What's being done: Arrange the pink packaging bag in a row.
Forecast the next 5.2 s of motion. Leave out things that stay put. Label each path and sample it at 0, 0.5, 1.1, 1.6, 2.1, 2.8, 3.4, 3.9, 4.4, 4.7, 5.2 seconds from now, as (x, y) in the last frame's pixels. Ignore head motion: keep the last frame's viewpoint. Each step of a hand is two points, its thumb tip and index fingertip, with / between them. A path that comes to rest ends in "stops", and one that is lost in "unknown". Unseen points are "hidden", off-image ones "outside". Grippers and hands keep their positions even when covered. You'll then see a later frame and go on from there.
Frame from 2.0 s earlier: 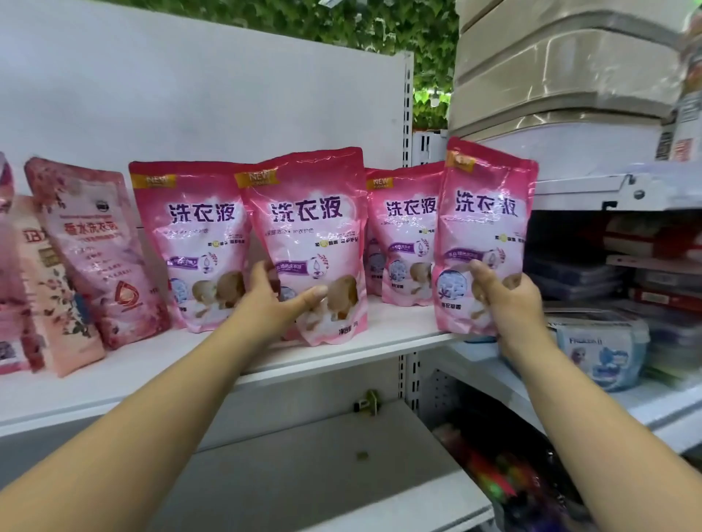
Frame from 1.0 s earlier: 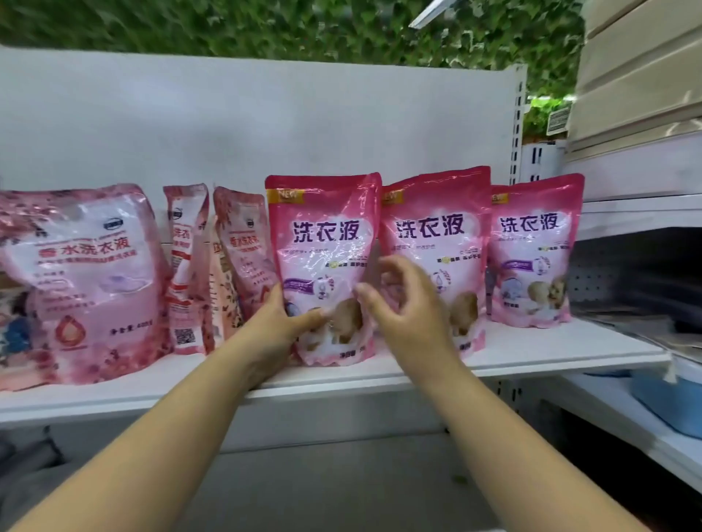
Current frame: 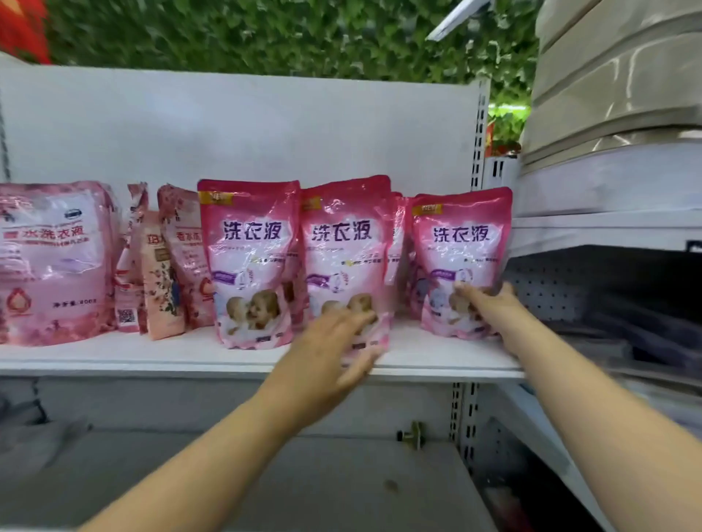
hot pink detergent pouch with baby picture: (251, 263) (251, 263) (251, 263) (251, 263) (251, 263) (251, 263) (251, 263) (272, 265) (266, 262) (253, 262) (252, 263)
hot pink detergent pouch with baby picture: (348, 263) (348, 263) (348, 263) (348, 263) (348, 263) (348, 263) (348, 263) (356, 266) (362, 263) (376, 257) (355, 261)
hot pink detergent pouch with baby picture: (461, 263) (465, 271) (436, 265) (447, 265) (467, 268) (478, 269) (467, 266) stops
hot pink detergent pouch with baby picture: (412, 258) (448, 259) (480, 261) (481, 263) hidden hidden hidden hidden hidden hidden hidden
left hand: (385, 342)/(376, 308) (475, 317)/(449, 294) (437, 304)/(426, 297) (457, 305)/(434, 294) (474, 309)/(451, 294) (477, 312)/(455, 299) (248, 279)/(205, 259) (272, 311)/(252, 301) (268, 306)/(247, 291) (260, 306)/(236, 298) (240, 296)/(232, 280)
right hand: (449, 276)/(491, 281) (496, 269)/(462, 285) (469, 268)/(461, 278) (453, 292)/(453, 295) (520, 244)/(483, 258) (481, 281)/(482, 271) (338, 296)/(397, 247) (332, 288)/(400, 268) (347, 291)/(409, 268) (355, 287)/(419, 272) (334, 289)/(400, 265)

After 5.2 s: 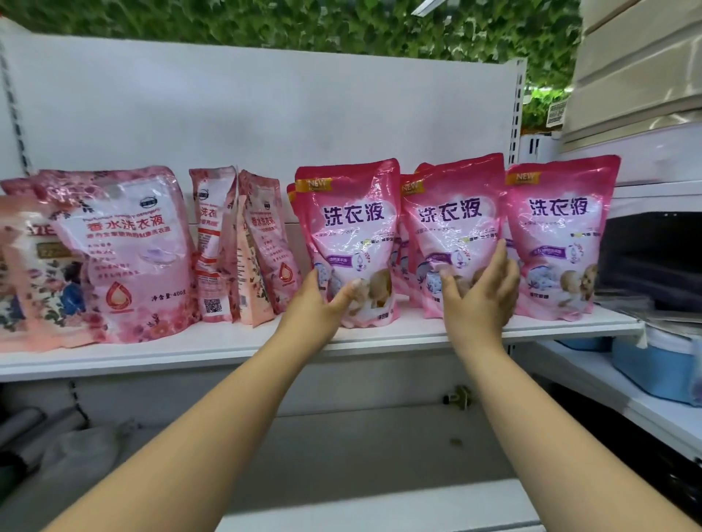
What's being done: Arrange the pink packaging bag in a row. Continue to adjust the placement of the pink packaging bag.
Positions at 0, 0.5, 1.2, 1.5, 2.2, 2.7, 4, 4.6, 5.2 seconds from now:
hot pink detergent pouch with baby picture: (455, 236) (452, 241) (456, 240) (453, 240) (436, 240) stops
peach detergent pouch: (251, 267) (251, 267) (251, 267) (251, 267) (251, 252) (169, 285) (16, 273) outside outside
light pink perfumed detergent pouch: (129, 255) (129, 255) (129, 255) (129, 255) (129, 255) (129, 255) (129, 255) (142, 252) (93, 251)
light pink perfumed detergent pouch: (214, 243) (214, 243) (214, 243) (214, 243) (214, 243) (214, 243) (214, 243) (218, 239) (184, 248)
left hand: (357, 275)/(327, 262) (467, 259)/(423, 258) (458, 276)/(436, 282) (462, 291)/(432, 279) (193, 307)/(185, 289) (154, 285)/(183, 292) (33, 272)/outside (164, 275)/(130, 255) (78, 266)/(112, 257)
right hand: (442, 263)/(502, 237) (479, 153)/(475, 165) (499, 245)/(499, 250) (493, 280)/(488, 283) (213, 254)/(240, 247) (197, 242)/(191, 244) (35, 288)/(27, 313) (205, 237)/(215, 228) (212, 218)/(200, 233)

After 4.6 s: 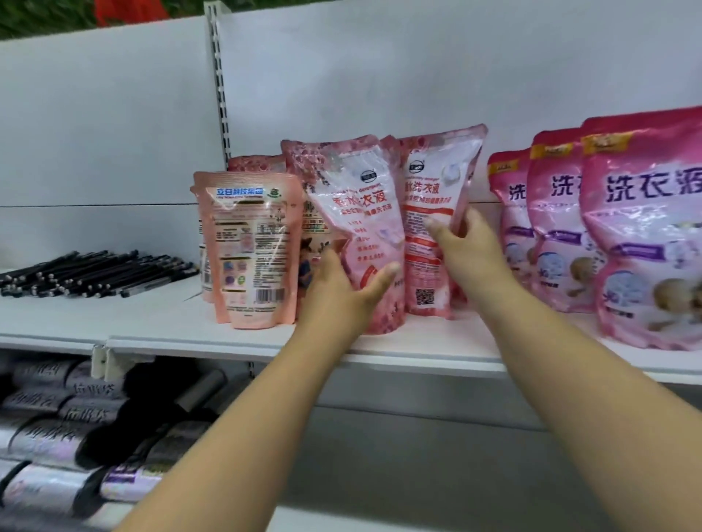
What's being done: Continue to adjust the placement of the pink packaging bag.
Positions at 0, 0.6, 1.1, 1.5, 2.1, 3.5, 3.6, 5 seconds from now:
light pink perfumed detergent pouch: (353, 233) (329, 229) (301, 201) (291, 198) (287, 197) (292, 203) stops
light pink perfumed detergent pouch: (437, 219) (427, 229) (391, 226) (382, 222) (365, 221) (349, 143) (355, 142) (353, 139)
light pink perfumed detergent pouch: (478, 230) (478, 230) (478, 230) (483, 233) (475, 221) (407, 246) stops
light pink perfumed detergent pouch: hidden hidden hidden (438, 217) hidden (435, 203) (435, 203) (442, 209)
left hand: (397, 260)/(346, 235) (369, 246)/(341, 236) (409, 294)/(321, 226) (392, 285)/(313, 228) (383, 279)/(306, 227) (399, 262)/(307, 226) (413, 259)/(308, 227) (391, 262)/(306, 230)
right hand: (424, 216)/(429, 206) (466, 191)/(449, 210) (459, 182)/(470, 186) (471, 231)/(483, 219) (483, 197)/(462, 213) (427, 218)/(429, 237) (428, 218)/(428, 234) (425, 255)/(449, 241)

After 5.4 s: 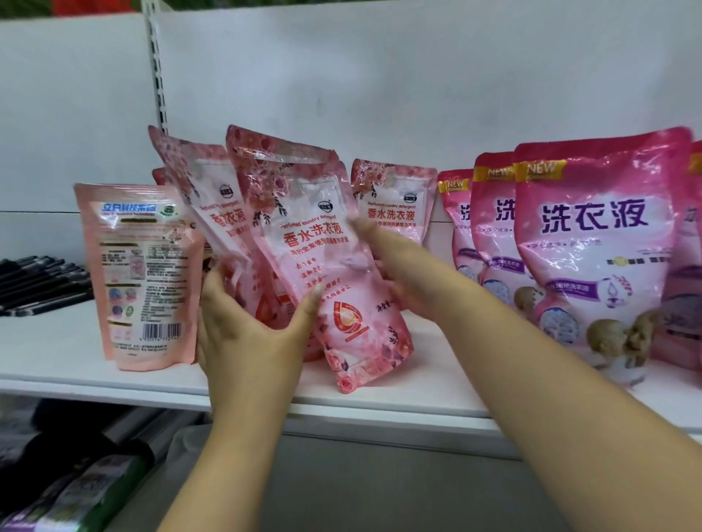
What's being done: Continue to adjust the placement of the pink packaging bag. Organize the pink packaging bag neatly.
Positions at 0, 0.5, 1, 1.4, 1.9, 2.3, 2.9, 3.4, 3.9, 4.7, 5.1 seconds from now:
light pink perfumed detergent pouch: (280, 154) (295, 241) (298, 241) (299, 240) (295, 240) (298, 239) stops
light pink perfumed detergent pouch: (335, 274) (386, 248) (391, 251) (408, 247) (407, 245) (407, 243) (403, 247) (406, 244) (412, 222) (408, 245) (405, 245)
left hand: (333, 287)/(226, 251) (311, 290)/(214, 258) (304, 294)/(218, 252) (302, 292)/(218, 252) (297, 293)/(214, 253) (283, 284)/(217, 251) (251, 286)/(217, 262) (252, 288)/(218, 265) stops
right hand: (336, 212)/(340, 233) (415, 224)/(412, 233) (375, 272)/(431, 248) (387, 264)/(459, 246) (389, 274)/(454, 256) (394, 272)/(449, 255) (395, 251)/(462, 234) (388, 312)/(408, 279) (391, 277)/(401, 268) (402, 252)/(413, 249) (417, 245)/(419, 246)

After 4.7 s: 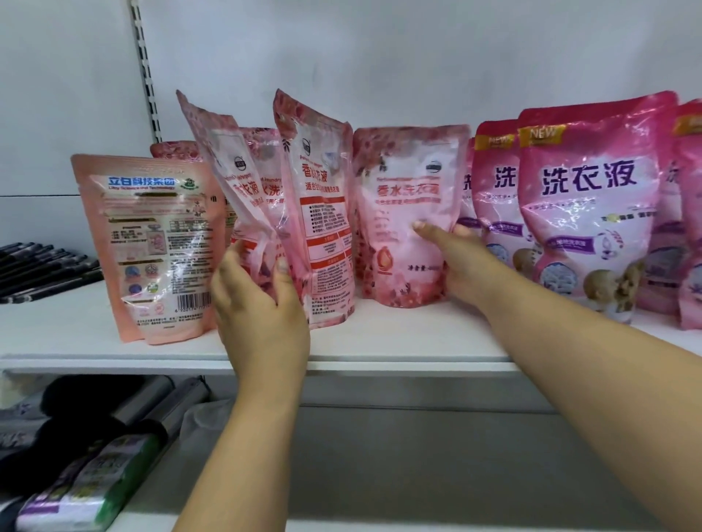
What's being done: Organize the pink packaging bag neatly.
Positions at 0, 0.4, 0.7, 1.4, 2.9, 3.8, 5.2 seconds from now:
peach detergent pouch: (151, 248) (151, 248) (151, 248) (151, 248) (151, 248) (151, 248) (204, 247)
light pink perfumed detergent pouch: (236, 203) (235, 201) (238, 201) (244, 212) (261, 210) (282, 226) (279, 233)
light pink perfumed detergent pouch: (318, 211) (317, 210) (316, 212) (318, 210) (424, 225) stops
left hand: (275, 258)/(238, 237) (274, 259)/(237, 238) (275, 258)/(233, 233) (274, 257)/(239, 226) (307, 260)/(232, 239) (301, 279)/(299, 252) (227, 243)/(198, 218)
right hand: (406, 221)/(414, 219) (418, 214)/(420, 215) (424, 210)/(439, 224) (306, 193)/(325, 190) (413, 293)/(422, 227) (411, 281)/(459, 228) (228, 262)/(342, 215)

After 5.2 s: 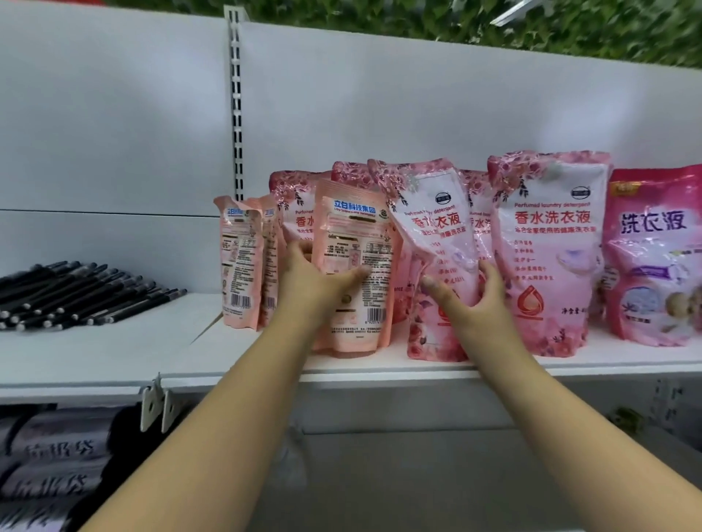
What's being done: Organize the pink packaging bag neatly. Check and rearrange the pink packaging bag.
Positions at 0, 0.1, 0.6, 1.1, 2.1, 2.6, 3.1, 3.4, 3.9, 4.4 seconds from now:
peach detergent pouch: (353, 269) (353, 264) (269, 238) (264, 274) (292, 237) stops
peach floral detergent pouches: (248, 261) (248, 261) (298, 252) (320, 270) (220, 245) stops
light pink perfumed detergent pouch: (437, 258) (439, 257) (447, 260) (438, 259) (383, 257) (353, 226) (308, 241) (312, 243) (305, 249) (283, 200)
light pink perfumed detergent pouch: (353, 176) (353, 176) (353, 176) (353, 176) (353, 176) (353, 176) (376, 245) (385, 244) (436, 244) (334, 269)
left hand: (369, 266)/(322, 242) (370, 261)/(331, 242) (275, 234)/(259, 218) (282, 274)/(194, 225) (391, 250)/(375, 260) (350, 233)/(335, 229) (317, 249)/(294, 244) (320, 250)/(295, 244) (303, 239)/(288, 247) (355, 254)/(311, 243)
right hand: (425, 281)/(471, 244) (428, 282)/(471, 244) (434, 280)/(473, 245) (411, 290)/(472, 254) (402, 229)/(386, 243) (423, 218)/(393, 236) (371, 249)/(391, 246) (396, 221)/(384, 225) (464, 223)/(438, 234) (392, 211)/(362, 228)

